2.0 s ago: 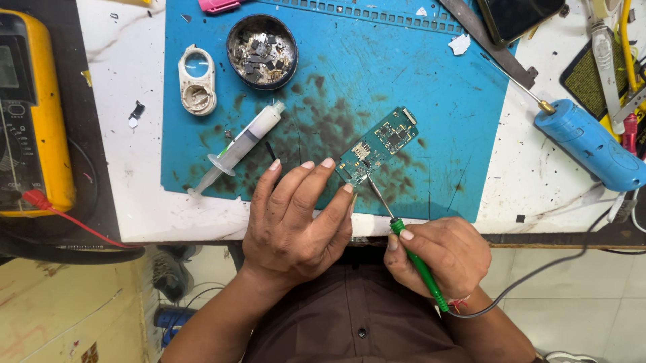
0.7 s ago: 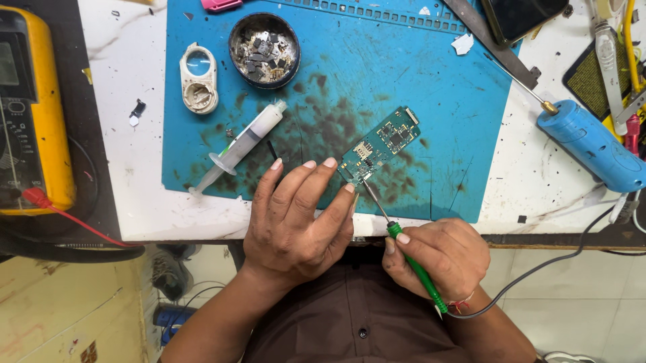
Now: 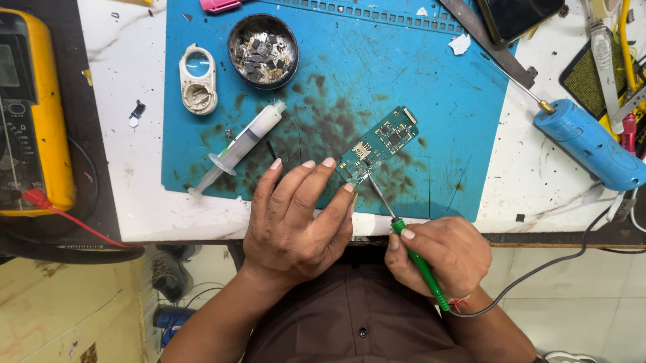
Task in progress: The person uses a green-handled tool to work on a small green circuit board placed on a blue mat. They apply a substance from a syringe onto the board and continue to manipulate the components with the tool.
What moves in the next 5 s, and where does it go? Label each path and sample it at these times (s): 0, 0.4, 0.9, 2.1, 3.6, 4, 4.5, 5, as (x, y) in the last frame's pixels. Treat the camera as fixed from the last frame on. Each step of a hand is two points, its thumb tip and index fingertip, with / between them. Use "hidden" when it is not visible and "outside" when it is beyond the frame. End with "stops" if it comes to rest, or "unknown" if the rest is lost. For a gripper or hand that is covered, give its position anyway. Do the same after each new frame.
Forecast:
green-handled soldering iron: (414, 256) (421, 259) (464, 254) (487, 268) (488, 270) (487, 267) stops
small green circuit board: (378, 145) (378, 145) (409, 164) (388, 172) stops
left hand: (350, 203)/(347, 186) (351, 204)/(349, 184) (389, 234)/(379, 190) (413, 258)/(418, 218) (419, 251)/(409, 207) stops
right hand: (393, 232)/(408, 234) (402, 232)/(417, 234) (430, 244)/(449, 225) (466, 252)/(484, 235) (463, 252)/(481, 245) (461, 250)/(481, 243) stops

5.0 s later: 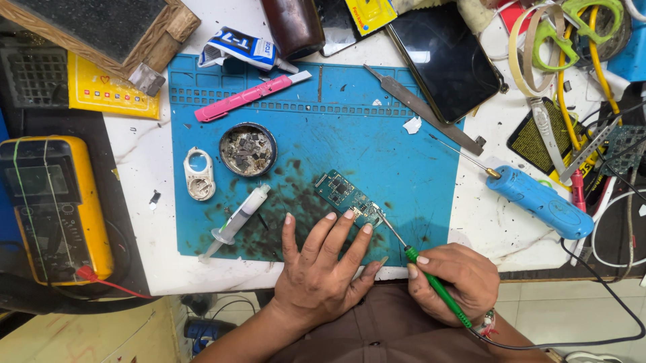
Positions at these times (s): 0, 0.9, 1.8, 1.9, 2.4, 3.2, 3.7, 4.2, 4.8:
green-handled soldering iron: (430, 277) (427, 276) (425, 276) (427, 275) (443, 273) (443, 290) (421, 283) (416, 278) (415, 277)
small green circuit board: (349, 199) (349, 199) (349, 199) (349, 199) (347, 198) (345, 189) (363, 185) stops
right hand: (411, 264)/(423, 258) (409, 264)/(420, 257) (407, 264)/(418, 255) (408, 264)/(418, 256) (430, 262)/(442, 251) (429, 272)/(438, 265) (404, 270)/(412, 262) (397, 266)/(405, 260) (398, 267)/(404, 260)

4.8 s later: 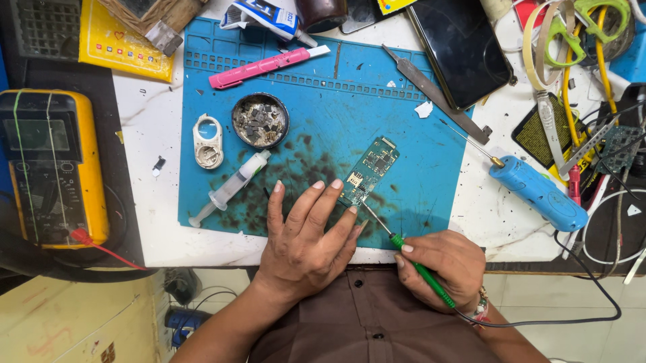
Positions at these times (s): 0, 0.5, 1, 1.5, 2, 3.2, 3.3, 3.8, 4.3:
green-handled soldering iron: (417, 264) (417, 264) (418, 263) (418, 263) (416, 264) (485, 43) (488, 42) (505, 27) (456, 240)
black smartphone: (461, 52) (461, 52) (461, 52) (461, 52) (461, 52) (461, 52) (448, 45) (459, 33) (475, 42)
right hand: (399, 255)/(407, 246) (400, 253)/(409, 245) (400, 253)/(409, 245) (400, 254)/(408, 245) (398, 255)/(408, 246) (432, 72)/outside (434, 70)/outside (448, 54)/outside (450, 245)/(456, 208)

